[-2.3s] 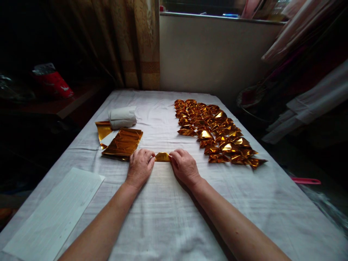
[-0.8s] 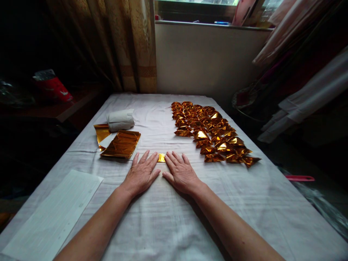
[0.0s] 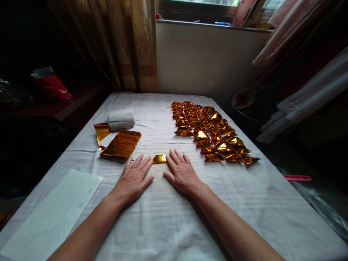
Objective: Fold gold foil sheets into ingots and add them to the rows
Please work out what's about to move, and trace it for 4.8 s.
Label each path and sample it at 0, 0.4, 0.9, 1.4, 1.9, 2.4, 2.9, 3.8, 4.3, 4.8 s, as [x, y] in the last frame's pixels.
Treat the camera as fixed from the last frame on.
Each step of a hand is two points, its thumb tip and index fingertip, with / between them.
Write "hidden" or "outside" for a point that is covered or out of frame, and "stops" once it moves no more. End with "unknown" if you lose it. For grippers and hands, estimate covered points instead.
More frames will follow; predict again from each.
left hand: [152, 176]/[154, 161] [152, 175]/[153, 161] [152, 175]/[153, 161] [152, 174]/[153, 161] [152, 169]/[153, 162] [154, 162]/[152, 163] [154, 160]/[152, 160] [153, 160]/[149, 163] stops
right hand: [163, 172]/[165, 155] [156, 170]/[154, 158] [156, 168]/[157, 155] [161, 167]/[162, 154] [168, 164]/[165, 156] [168, 161]/[165, 157] [169, 159]/[167, 158] [169, 160]/[165, 160] [170, 159]/[168, 161] [168, 160]/[167, 162]

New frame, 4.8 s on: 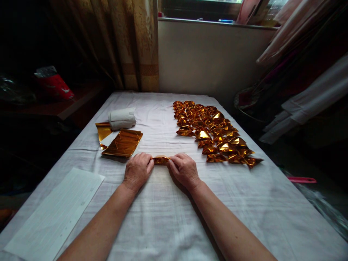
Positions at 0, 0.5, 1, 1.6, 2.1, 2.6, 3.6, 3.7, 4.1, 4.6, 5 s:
gold foil ingot: [161, 160] [160, 161] [162, 161] [163, 162] [162, 162] [163, 160] [188, 138] stops
left hand: [152, 160]/[151, 162] [153, 160]/[152, 163] [154, 161]/[152, 164] [155, 161]/[154, 164] [155, 161]/[154, 164] [155, 161]/[154, 163] [152, 162]/[153, 164] [152, 162]/[153, 164] [152, 162]/[153, 164] [136, 155]/[131, 144] [128, 156]/[128, 150]
right hand: [169, 160]/[168, 162] [169, 161]/[168, 164] [170, 159]/[168, 163] [170, 160]/[169, 164] [169, 160]/[168, 164] [171, 160]/[171, 163] [195, 139]/[194, 139] [193, 140]/[193, 139] [185, 149]/[183, 148] [180, 154]/[179, 152] [179, 160]/[177, 155]

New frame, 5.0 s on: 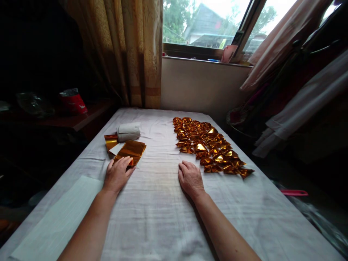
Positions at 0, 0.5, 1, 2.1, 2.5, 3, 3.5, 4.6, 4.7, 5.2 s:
gold foil sheet: [130, 152] [129, 151] [130, 153] [145, 160] [158, 167] [157, 162] [161, 170] [162, 165] stops
left hand: [133, 166]/[133, 159] [124, 160]/[126, 159] [127, 162]/[124, 165] [136, 167]/[140, 166] [145, 173]/[150, 173] [143, 166]/[142, 150] [162, 186]/[164, 172] [155, 173]/[155, 156] [160, 179]/[163, 163] [166, 190]/[167, 172]
right hand: [180, 170]/[178, 165] [180, 170]/[178, 166] [180, 170]/[178, 167] [178, 172]/[179, 157] [171, 174]/[168, 166] [171, 171]/[167, 169] [171, 176]/[169, 167] [174, 168]/[172, 166] [173, 167]/[172, 163] [173, 167]/[173, 159]

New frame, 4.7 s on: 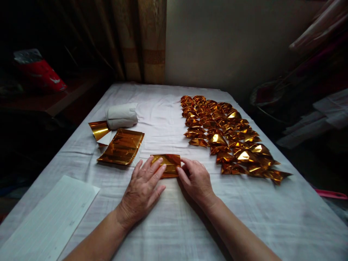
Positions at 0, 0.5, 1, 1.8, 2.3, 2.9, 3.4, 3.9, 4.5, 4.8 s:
left hand: [161, 184]/[166, 165] [169, 197]/[171, 173] [170, 196]/[171, 174] [168, 194]/[172, 174] [168, 193]/[173, 175] [167, 190]/[174, 179] [166, 189]/[174, 179] [166, 191]/[173, 179] [166, 199]/[174, 182] [162, 204]/[170, 182]
right hand: [180, 167]/[178, 161] [180, 167]/[179, 155] [180, 165]/[178, 154] [174, 163]/[175, 159] [174, 165]/[174, 163] [175, 163]/[172, 161] [176, 162]/[173, 158] [174, 176]/[177, 178] [182, 179]/[180, 180] [182, 178]/[180, 179]

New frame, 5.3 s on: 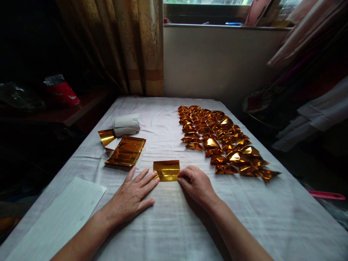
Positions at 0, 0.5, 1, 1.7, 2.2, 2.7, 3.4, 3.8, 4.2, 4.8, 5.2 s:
gold foil sheet: [166, 170] [171, 164] [169, 169] [169, 170] [169, 170] [166, 170] stops
left hand: [153, 201]/[160, 181] [163, 193]/[167, 174] [162, 188]/[166, 178] [161, 185]/[162, 172] [162, 185]/[164, 173] [164, 182]/[165, 179] [157, 175]/[159, 174] [156, 176]/[161, 171] [164, 186]/[168, 175] [163, 187]/[167, 176] [156, 187]/[160, 177]
right hand: [181, 178]/[179, 179] [169, 190]/[169, 171] [177, 182]/[176, 168] [178, 177]/[176, 166] [182, 175]/[178, 166] [180, 179]/[176, 170] [179, 171]/[178, 172] [177, 170]/[179, 172] [177, 170]/[179, 171] [176, 169]/[178, 164] [177, 169]/[178, 166]

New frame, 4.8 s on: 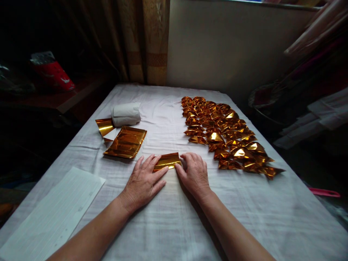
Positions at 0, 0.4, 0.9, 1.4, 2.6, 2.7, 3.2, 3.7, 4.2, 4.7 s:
left hand: [164, 180]/[168, 169] [157, 180]/[161, 170] [159, 181]/[164, 171] [157, 193]/[159, 173] [160, 165]/[157, 167] [160, 164]/[158, 165] [159, 165]/[158, 152] [158, 162]/[152, 142] [159, 161]/[153, 144] [157, 161]/[154, 147]
right hand: [178, 163]/[180, 158] [179, 163]/[180, 159] [172, 174]/[166, 166] [176, 179]/[173, 165] [180, 166]/[178, 160] [180, 166]/[178, 162] [181, 166]/[178, 159] [184, 162]/[184, 153] [185, 160]/[186, 151] [184, 162]/[184, 153]

